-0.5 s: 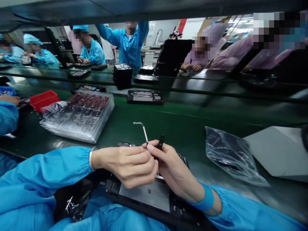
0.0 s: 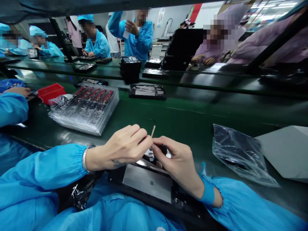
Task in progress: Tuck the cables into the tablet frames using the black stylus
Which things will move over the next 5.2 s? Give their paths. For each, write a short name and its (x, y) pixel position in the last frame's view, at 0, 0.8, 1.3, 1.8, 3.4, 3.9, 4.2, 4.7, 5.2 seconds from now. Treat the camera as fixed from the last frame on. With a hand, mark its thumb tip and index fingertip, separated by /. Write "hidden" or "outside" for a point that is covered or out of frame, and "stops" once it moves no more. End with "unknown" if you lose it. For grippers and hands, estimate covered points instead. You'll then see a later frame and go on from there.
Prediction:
black tweezer-like stylus: (164, 150) (158, 153) (163, 152) (170, 135) hidden hidden hidden (179, 139) (173, 136)
thin black flex cable: (153, 132) (143, 153) (147, 147) (144, 149) hidden hidden hidden (158, 138) (151, 124)
left hand: (146, 139)/(144, 142) (67, 181)/(63, 187) (120, 156)/(126, 149) (155, 147)/(150, 154) (71, 159)/(74, 156) (63, 161)/(67, 157) (64, 164)/(68, 162) (153, 144)/(145, 148) (152, 130)/(149, 135)
right hand: (151, 144)/(147, 145) (144, 159)/(146, 161) (144, 155)/(145, 155) (153, 137)/(151, 135) unknown

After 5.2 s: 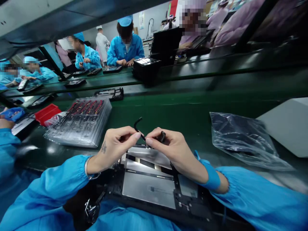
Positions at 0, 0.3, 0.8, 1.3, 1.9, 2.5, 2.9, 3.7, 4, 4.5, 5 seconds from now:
black tweezer-like stylus: (162, 137) (161, 144) (177, 156) (177, 154) (178, 153) (181, 153) (180, 154) (179, 155) (179, 155) (177, 154) (166, 218)
thin black flex cable: (139, 129) (136, 135) (159, 154) (160, 155) (160, 155) (161, 154) (161, 154) (160, 154) (160, 154) (160, 154) (156, 153)
left hand: (139, 136)/(139, 140) (137, 141)/(138, 144) (132, 150)/(128, 155) (141, 154)/(144, 150) (144, 156)/(149, 153) (142, 156)/(152, 149) (142, 158)/(152, 151) (144, 154)/(153, 151) (145, 152)/(155, 151) (151, 153)/(160, 152) (153, 146)/(161, 147)
right hand: (145, 138)/(146, 143) (146, 143)/(148, 149) (173, 154)/(173, 159) (171, 152)/(174, 158) (172, 153)/(175, 158) (174, 154)/(176, 158) (174, 155)/(175, 158) (174, 155)/(176, 159) (174, 155)/(177, 158) (173, 152)/(176, 154) (182, 202)/(144, 204)

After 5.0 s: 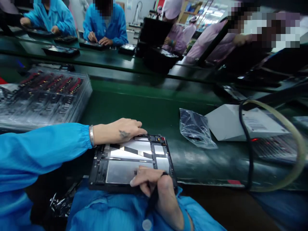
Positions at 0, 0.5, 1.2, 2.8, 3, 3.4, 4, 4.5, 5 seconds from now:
open tablet frame with silver battery: (132, 160) (130, 158) (236, 144) (149, 147) (148, 149) (148, 149) (178, 114) (130, 174) (131, 167)
black tweezer-like stylus: (154, 196) (156, 161) hidden (186, 144) (186, 145) (185, 145) (219, 139) (163, 182) (136, 175)
thin black flex cable: (141, 141) (142, 135) hidden hidden hidden hidden hidden (135, 138) (135, 144)
left hand: (136, 134)/(142, 135) (137, 127)/(133, 129) (142, 113)/(140, 116) (129, 123)/(126, 130) (130, 124)/(126, 129) (129, 122)/(124, 131) (131, 116)/(125, 120) (121, 133)/(121, 122) (98, 139)/(100, 129)
right hand: (169, 180)/(131, 189) (161, 164)/(146, 149) unknown

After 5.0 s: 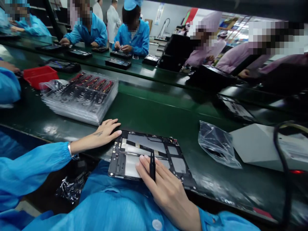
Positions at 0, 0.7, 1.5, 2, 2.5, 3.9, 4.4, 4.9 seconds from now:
open tablet frame with silver battery: (150, 158) (137, 115) (132, 95) (129, 82) stops
black tablet carrier tray: (152, 164) (143, 124) (133, 97) (129, 86) stops
open tablet frame on black tray: (236, 108) (236, 108) (236, 108) (236, 108) (236, 108) (236, 108) (216, 97) (207, 79)
black tweezer-like stylus: (153, 167) (229, 161) (269, 171) (246, 162) (246, 162) outside outside (307, 210)
left hand: (119, 131)/(120, 124) (138, 98)/(132, 91) unknown
right hand: (151, 176)/(140, 164) (209, 161)/(213, 139) (247, 160)/(241, 156) (232, 156)/(231, 153) (235, 155)/(231, 154) outside unknown

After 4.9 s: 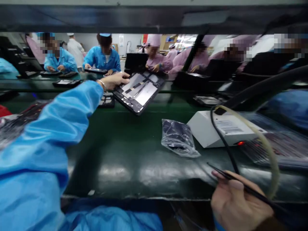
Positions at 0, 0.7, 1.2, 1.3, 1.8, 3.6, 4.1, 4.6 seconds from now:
open tablet frame on black tray: (139, 91) (112, 176) (115, 184) stops
black tweezer-like stylus: (243, 186) (137, 137) (131, 140) (131, 140) (130, 140) hidden hidden hidden
left hand: (130, 84)/(132, 80) (115, 150)/(119, 150) (113, 151)/(118, 150) (114, 150)/(118, 150) (114, 151)/(118, 151) (23, 117)/(27, 116) (29, 118)/(27, 117) (38, 114)/(46, 115)
right hand: (227, 175)/(230, 175) (126, 140)/(128, 140) (123, 143)/(124, 145) stops

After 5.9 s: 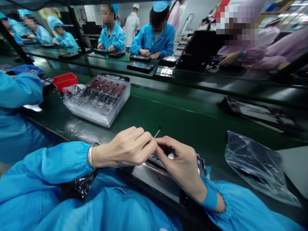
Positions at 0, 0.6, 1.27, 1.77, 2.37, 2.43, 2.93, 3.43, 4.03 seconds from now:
black tweezer-like stylus: (167, 150) (164, 149) (178, 141) (183, 140) (179, 155) (179, 155) (176, 153) (173, 151) (190, 134)
thin black flex cable: (157, 134) (147, 149) (154, 139) (161, 140) (150, 154) (150, 154) (148, 155) (146, 155) (166, 118)
left hand: (152, 142)/(146, 144) (74, 162)/(73, 163) (158, 148)/(150, 152) (159, 139)/(157, 137) (148, 138)/(146, 142) (122, 128)/(123, 131) (76, 145)/(79, 143) (87, 147)/(93, 141) (167, 126)/(162, 129)
right hand: (156, 144)/(151, 145) (147, 152)/(149, 153) (159, 139)/(154, 132) (161, 137)/(157, 140) (159, 150)/(158, 150) unknown

